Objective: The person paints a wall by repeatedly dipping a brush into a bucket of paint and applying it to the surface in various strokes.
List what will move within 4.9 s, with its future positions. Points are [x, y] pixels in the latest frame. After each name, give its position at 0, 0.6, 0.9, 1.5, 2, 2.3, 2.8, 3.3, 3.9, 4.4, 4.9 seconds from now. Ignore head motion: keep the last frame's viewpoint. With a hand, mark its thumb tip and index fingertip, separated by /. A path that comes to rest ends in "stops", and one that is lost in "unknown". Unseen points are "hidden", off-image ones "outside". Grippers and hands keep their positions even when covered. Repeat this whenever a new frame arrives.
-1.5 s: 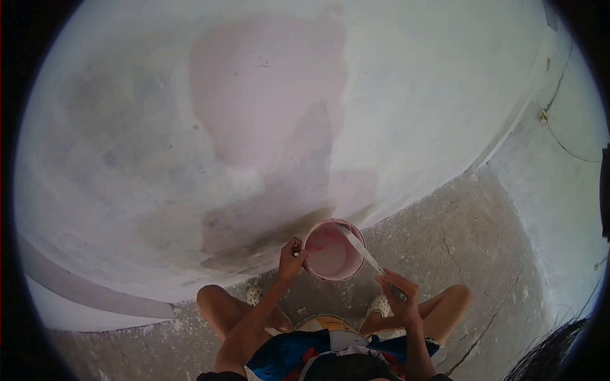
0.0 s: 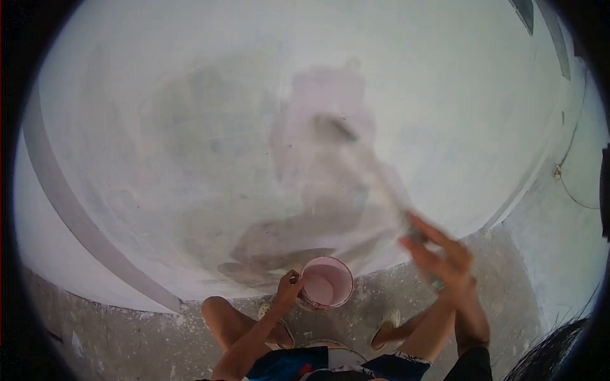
white long-handled paintbrush: [376, 181] [390, 163] [388, 147] [378, 137] [312, 223] [364, 152] [353, 209] [419, 154] [382, 210] [398, 187] [398, 196]
small pink paint bucket: [326, 283] [315, 308] [317, 309] [325, 309] stops
left hand: [304, 278]/[300, 281] [291, 321]/[289, 323] [299, 322]/[295, 325] [303, 309]/[303, 309] [302, 317]/[302, 316] [298, 316]/[297, 315] [301, 320]/[299, 321] [300, 316]/[296, 317] [307, 321]/[302, 322] stops
right hand: [413, 258]/[403, 239] [429, 212]/[422, 193] [418, 223]/[410, 201] [422, 198]/[415, 174] [353, 274]/[332, 261] [410, 209]/[399, 181] [393, 268]/[375, 247] [442, 216]/[437, 197] [410, 248]/[397, 230] [426, 246]/[423, 221] [425, 243]/[420, 219]

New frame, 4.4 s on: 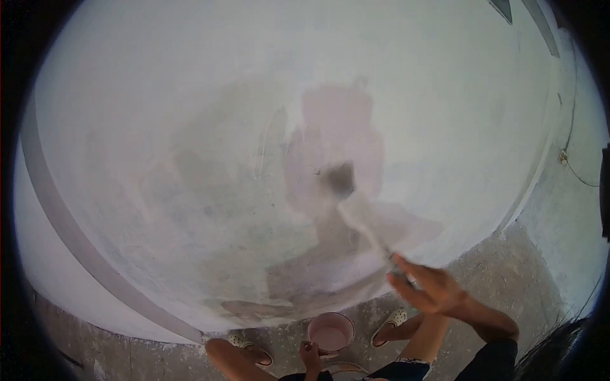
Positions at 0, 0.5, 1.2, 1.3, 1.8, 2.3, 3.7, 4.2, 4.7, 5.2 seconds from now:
white long-handled paintbrush: [372, 236] [376, 242] [350, 297] [358, 319] [347, 321] [336, 334] [342, 326] [353, 307] [389, 263] [403, 239]
right hand: [404, 286]/[394, 268] [408, 281]/[396, 263] [377, 315]/[374, 306] [370, 326]/[365, 319] [359, 331]/[352, 325] [350, 344]/[338, 339] [350, 327]/[348, 323] [373, 294]/[371, 297] [423, 271]/[417, 267] [422, 271]/[418, 261]

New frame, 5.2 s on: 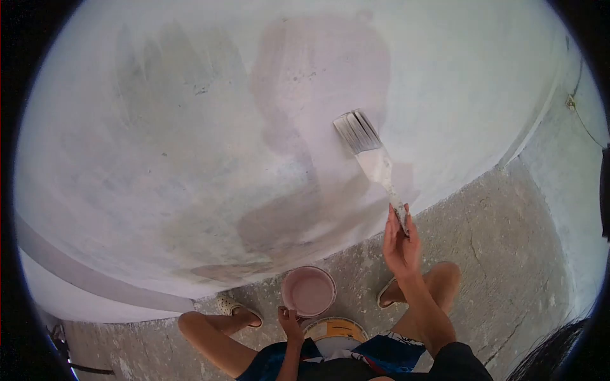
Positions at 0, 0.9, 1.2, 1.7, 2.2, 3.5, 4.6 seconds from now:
white long-handled paintbrush: [381, 173] [345, 194] [348, 191] [344, 198] [346, 212] [346, 231] [347, 246]
right hand: [411, 219]/[405, 205] [366, 241]/[359, 249] [368, 238]/[361, 248] [364, 243]/[359, 253] [366, 253]/[363, 265] [361, 265]/[360, 278] [360, 272]/[360, 285]

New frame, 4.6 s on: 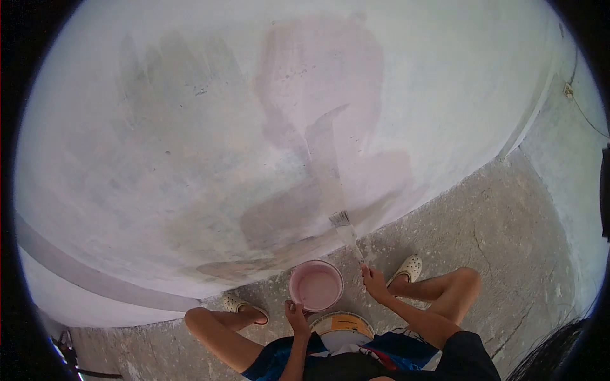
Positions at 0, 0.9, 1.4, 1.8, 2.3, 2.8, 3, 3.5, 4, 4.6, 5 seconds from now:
white long-handled paintbrush: [350, 240] [351, 262] [345, 233] [340, 234] [329, 286] [332, 287] [333, 287] [336, 291] [333, 281] [326, 259] [347, 202]
left hand: [300, 303]/[296, 303] [300, 302]/[297, 302] [300, 303]/[296, 304] [298, 302]/[295, 303] [294, 302]/[290, 303] [305, 303]/[299, 303] [311, 305]/[304, 304] [314, 305]/[307, 304] [295, 301]/[292, 303] [294, 301]/[292, 303] [300, 300]/[296, 301]
right hand: [363, 266]/[364, 279] [359, 275]/[360, 287] [362, 265]/[362, 281] [360, 270]/[364, 284] [352, 290]/[364, 294] [347, 292]/[361, 296] [348, 293]/[363, 297] [350, 294]/[364, 298] [353, 284]/[364, 291] [356, 273]/[364, 278] [376, 238]/[377, 252]

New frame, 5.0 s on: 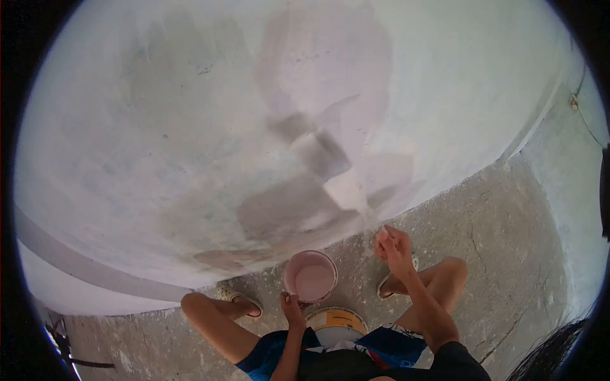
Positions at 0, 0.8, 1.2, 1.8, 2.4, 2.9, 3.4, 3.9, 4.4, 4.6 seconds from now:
white long-handled paintbrush: [351, 195] [390, 143] [379, 168] [372, 195] [367, 212] [365, 220] [362, 235] [362, 245] [368, 222] [375, 198]
right hand: [379, 234]/[379, 248] [407, 191]/[402, 213] [396, 213]/[396, 233] [388, 231]/[388, 249] [380, 242]/[382, 257] [379, 247]/[380, 261] [376, 254]/[380, 268] [373, 259]/[378, 271] [385, 244]/[387, 263] [399, 229]/[403, 252]

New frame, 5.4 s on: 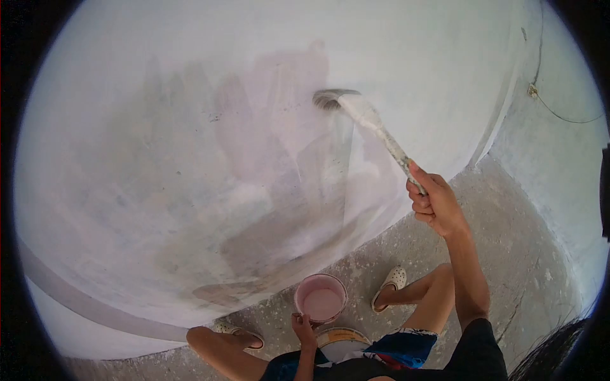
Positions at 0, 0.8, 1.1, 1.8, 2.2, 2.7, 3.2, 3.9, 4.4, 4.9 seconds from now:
white long-handled paintbrush: [381, 133] [341, 245] [356, 128] [350, 174] [374, 63] [337, 185] [322, 230] [303, 192] [297, 165] [277, 137]
right hand: [414, 162]/[422, 193] [370, 250]/[384, 267] [401, 155]/[418, 190] [392, 193]/[411, 199] [435, 141]/[432, 106] [388, 225]/[372, 190] [388, 245]/[354, 225] [379, 212]/[350, 189] [384, 194]/[354, 173] [371, 175]/[343, 143]

